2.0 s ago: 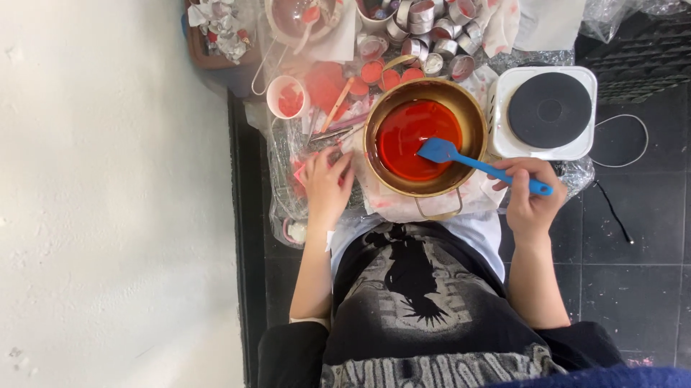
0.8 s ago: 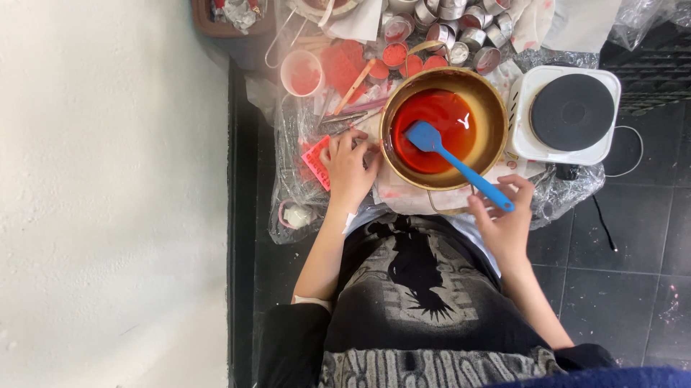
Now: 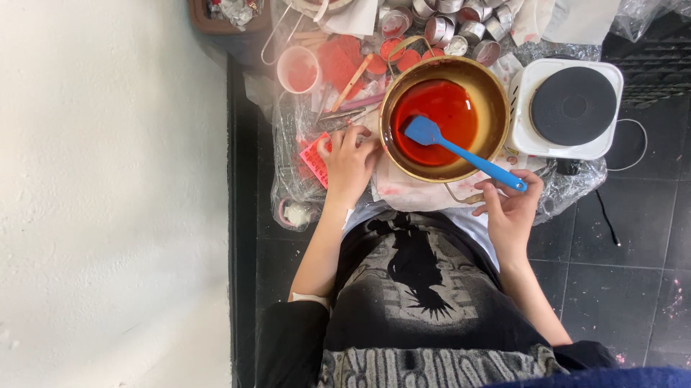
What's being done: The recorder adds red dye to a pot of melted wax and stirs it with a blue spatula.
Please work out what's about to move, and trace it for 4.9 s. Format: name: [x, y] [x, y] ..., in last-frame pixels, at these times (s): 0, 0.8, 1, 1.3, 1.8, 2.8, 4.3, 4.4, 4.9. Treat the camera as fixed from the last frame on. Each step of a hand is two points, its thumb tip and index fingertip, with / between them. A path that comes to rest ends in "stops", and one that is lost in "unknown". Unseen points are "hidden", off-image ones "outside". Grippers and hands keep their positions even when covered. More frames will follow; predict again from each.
thin metal tool with pink tip: [342, 112] [342, 112] [342, 112] [342, 112] [342, 112] [347, 116] [362, 160] [363, 159] [357, 167]
left hand: [378, 151]/[378, 144] [377, 146]/[373, 138] [379, 144]/[375, 136] [380, 145]/[371, 129] [373, 147]/[372, 134] [353, 130]/[349, 124] [371, 159]/[370, 154] [372, 159]/[371, 155] [370, 162]/[369, 160]
right hand: [487, 185]/[513, 173] [496, 198]/[495, 189] [426, 228]/[428, 218] [386, 210]/[391, 173] [378, 194]/[386, 155] [434, 209]/[426, 185] [485, 191]/[509, 173] [481, 192]/[511, 175] [477, 190]/[506, 173]

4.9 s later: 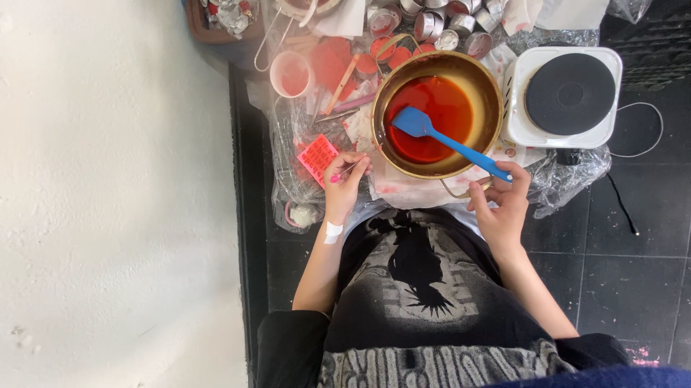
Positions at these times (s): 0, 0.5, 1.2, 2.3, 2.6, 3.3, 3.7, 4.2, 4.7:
thin metal tool with pink tip: [352, 167] [355, 161] [342, 173] [341, 174] [358, 158] [366, 153] [373, 152] [380, 167] [342, 142]
left hand: [365, 161]/[364, 160] [364, 159]/[362, 158] [358, 166]/[356, 163] [352, 164]/[349, 161] [367, 154]/[362, 152] [372, 153]/[369, 151] [378, 156]/[371, 152] [393, 170]/[391, 167] [359, 141]/[355, 137]
right hand: [473, 184]/[501, 165] [467, 186]/[494, 165] [494, 177]/[512, 163] [433, 154]/[438, 150] [435, 159]/[440, 155] [426, 165]/[431, 164] [423, 164]/[429, 164] [407, 172]/[413, 159] [438, 154]/[427, 145]

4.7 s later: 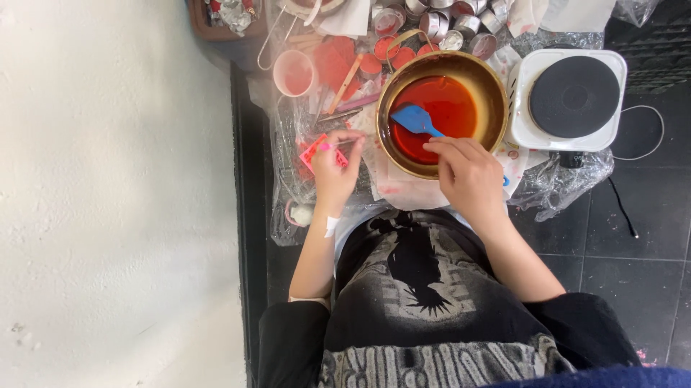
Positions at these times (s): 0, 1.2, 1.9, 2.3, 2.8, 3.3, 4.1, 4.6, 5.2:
thin metal tool with pink tip: [345, 141] [355, 115] [360, 112] [368, 142] [360, 149] [361, 148] [369, 172] [370, 171] [381, 174]
left hand: [362, 141]/[359, 136] [366, 118]/[363, 115] [370, 115]/[365, 112] [385, 147]/[382, 144] [377, 152]/[376, 149] [366, 150]/[366, 147] [383, 170]/[383, 169] [387, 169]/[386, 168] [398, 171]/[397, 172]
right hand: [443, 155]/[431, 145] [432, 161]/[426, 155] [431, 163]/[426, 156] [422, 164]/[423, 146] [427, 157]/[426, 150] [430, 159]/[423, 150] [427, 161]/[423, 151] [425, 164]/[422, 153] [418, 171]/[419, 164]

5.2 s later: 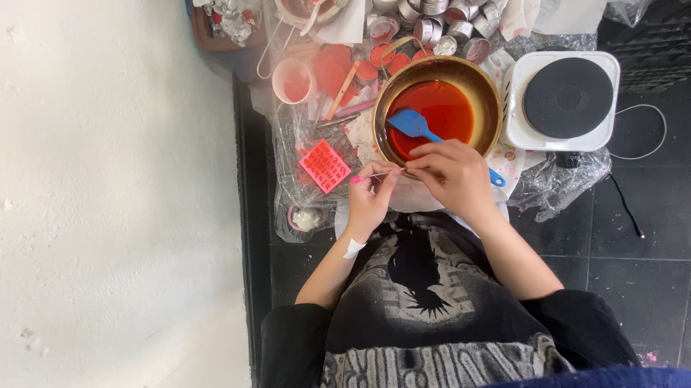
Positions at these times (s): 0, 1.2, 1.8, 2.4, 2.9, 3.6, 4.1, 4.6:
thin metal tool with pink tip: [378, 175] [487, 91] hidden hidden hidden hidden hidden hidden
left hand: [395, 172]/[394, 173] [406, 103]/[404, 80] [394, 60]/[402, 39] [386, 62]/[397, 47] [389, 66]/[396, 54] stops
right hand: [414, 171]/[414, 164] [471, 104]/[480, 92] [472, 64]/[471, 68] [454, 54]/[456, 51] [444, 62]/[434, 55] [439, 62]/[448, 57] [424, 72]/[435, 68] [448, 66]/[459, 64]

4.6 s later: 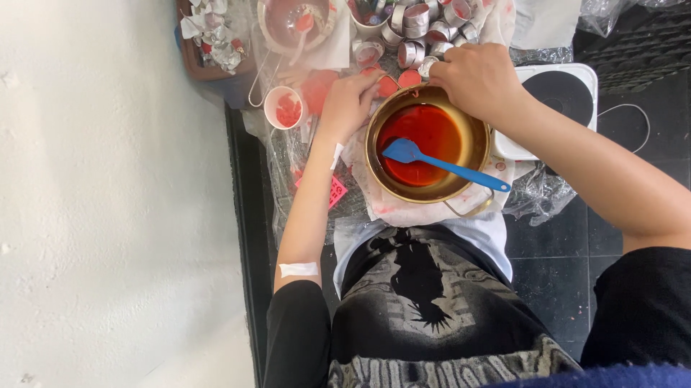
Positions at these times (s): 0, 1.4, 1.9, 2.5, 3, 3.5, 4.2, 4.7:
brass pot with two handles: [428, 142] [426, 144] [423, 146] [418, 149] [416, 148] [412, 143] [393, 146] [398, 148]
thin metal tool with pink tip: hidden hidden hidden hidden hidden hidden [449, 108] [435, 132]
left hand: [376, 85]/[383, 72] [376, 85]/[383, 71] [374, 90]/[377, 82] [375, 86]/[380, 74] [373, 96]/[376, 74] [352, 99]/[350, 85] [344, 188]/[317, 181] [405, 148]/[409, 133]
right hand: [433, 81]/[443, 78] [415, 85]/[416, 84] [388, 100]/[389, 100] [399, 98]/[398, 97] [379, 115]/[381, 111] [386, 124]/[390, 116] [449, 109]/[456, 103] [437, 134]/[441, 127]

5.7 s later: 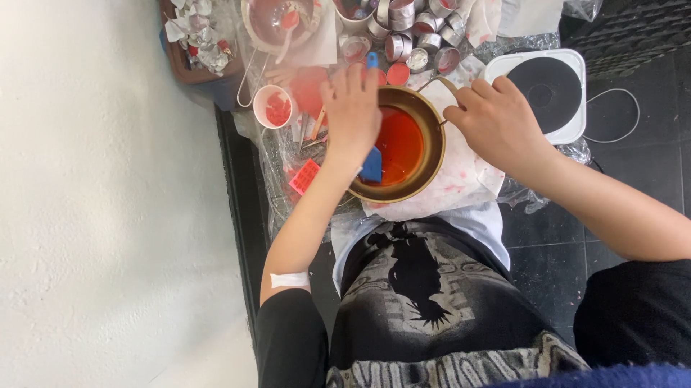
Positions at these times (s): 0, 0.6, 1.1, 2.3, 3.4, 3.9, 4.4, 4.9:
blue silicone spatula: [371, 121] [352, 148] stops
left hand: [366, 108]/[370, 65] [331, 175]/[324, 161] [373, 203]/[353, 203] [356, 181]/[324, 154] [356, 183]/[326, 154] [356, 184]/[325, 152] [349, 180]/[328, 148] [346, 178]/[328, 145]
right hand: [467, 120]/[459, 118] [457, 108]/[457, 111] [449, 110]/[450, 111] [420, 93]/[419, 90] [419, 89]/[417, 87] [418, 97]/[418, 96] [381, 95]/[382, 94] [380, 90]/[381, 90]

